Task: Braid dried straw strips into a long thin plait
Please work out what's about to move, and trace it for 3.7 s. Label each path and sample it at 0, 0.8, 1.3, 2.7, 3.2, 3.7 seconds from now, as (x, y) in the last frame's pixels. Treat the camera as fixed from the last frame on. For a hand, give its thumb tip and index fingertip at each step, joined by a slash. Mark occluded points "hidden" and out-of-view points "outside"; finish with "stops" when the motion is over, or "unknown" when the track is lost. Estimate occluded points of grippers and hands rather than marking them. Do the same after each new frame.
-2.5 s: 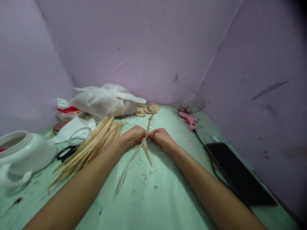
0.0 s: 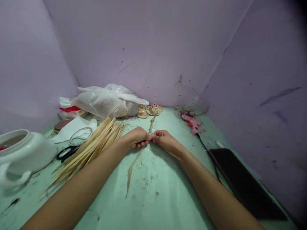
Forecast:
right hand: (151, 138)/(153, 140) (150, 146)/(149, 146) (156, 133)/(154, 137) (151, 140)/(152, 141) (156, 143)/(154, 142) (148, 147)/(148, 147)

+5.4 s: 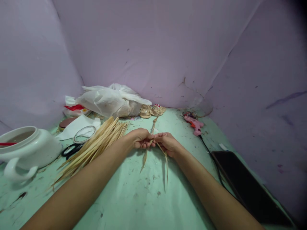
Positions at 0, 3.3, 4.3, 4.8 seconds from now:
dried straw strip: hidden (183, 145) (176, 160) (174, 165)
right hand: (152, 140)/(153, 141) (156, 109)/(158, 111) (154, 142)/(154, 143) (155, 144)/(153, 144)

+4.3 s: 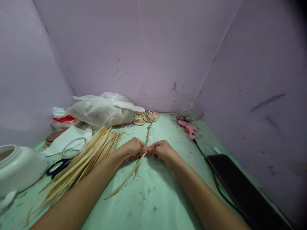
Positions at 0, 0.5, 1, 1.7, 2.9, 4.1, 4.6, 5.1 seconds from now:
dried straw strip: (171, 170) (170, 175) (170, 177) hidden hidden hidden hidden hidden
left hand: (147, 152)/(143, 154) (142, 152)/(141, 155) (149, 148)/(148, 149) (147, 153)/(146, 155) (145, 153)/(142, 154) (143, 154)/(142, 153) (150, 154)/(149, 155) (146, 148)/(150, 154)
right hand: (148, 151)/(148, 152) (149, 153)/(148, 153) (151, 153)/(149, 151) (150, 151)/(148, 155) (152, 157)/(147, 157) (147, 153)/(148, 155) (150, 155)/(148, 154) (146, 151)/(149, 155)

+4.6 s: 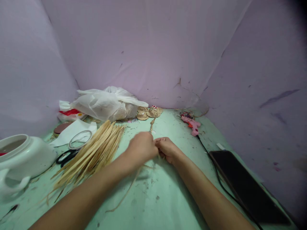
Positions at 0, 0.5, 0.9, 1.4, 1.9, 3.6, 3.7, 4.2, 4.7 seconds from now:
braided straw plait: (151, 129) (150, 135) stops
left hand: (153, 147)/(152, 148) (149, 142)/(153, 148) (153, 144)/(153, 148) (154, 145)/(150, 148) (145, 147)/(146, 148) (146, 147)/(145, 148) (146, 148)/(145, 148) (143, 149)/(142, 150) (155, 158)/(155, 155)
right hand: (153, 148)/(152, 148) (150, 145)/(152, 148) (151, 145)/(152, 147) (150, 146)/(152, 147) (153, 146)/(150, 150) (148, 145)/(147, 148) (148, 145)/(147, 148) (148, 148)/(148, 149) (153, 149)/(149, 147)

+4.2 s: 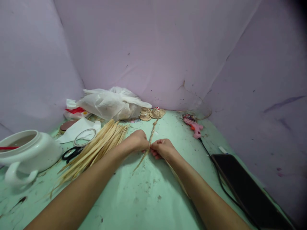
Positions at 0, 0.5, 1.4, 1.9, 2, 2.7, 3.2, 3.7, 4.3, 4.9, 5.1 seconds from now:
dried straw strip: hidden hidden hidden hidden hidden hidden hidden hidden hidden (119, 147) (115, 161)
left hand: (146, 149)/(145, 150) (158, 158)/(158, 155) (151, 150)/(150, 151) (151, 150)/(149, 148) (151, 150)/(149, 148) (150, 150)/(150, 149) (153, 149)/(153, 152) (147, 149)/(146, 151) (126, 134)/(124, 133) (134, 134)/(132, 134) (140, 145)/(140, 145)
right hand: (151, 149)/(151, 149) (156, 149)/(152, 147) (155, 147)/(154, 151) (157, 150)/(159, 154) (156, 150)/(158, 154) (155, 150)/(154, 152) (153, 148)/(153, 149) (152, 149)/(151, 152) stops

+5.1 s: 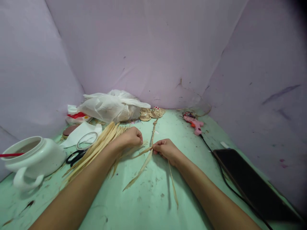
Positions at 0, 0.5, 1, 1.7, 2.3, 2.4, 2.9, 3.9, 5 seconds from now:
dried straw strip: (117, 162) (123, 159) (126, 162) (126, 161) (129, 160) (129, 161) (132, 172) hidden hidden
left hand: (140, 145)/(141, 145) (144, 147)/(144, 148) (147, 148)/(146, 148) (148, 148)/(147, 148) (146, 149)/(147, 150) (147, 149)/(148, 151) (147, 149)/(148, 151) (156, 148)/(155, 145) (153, 149)/(152, 151)

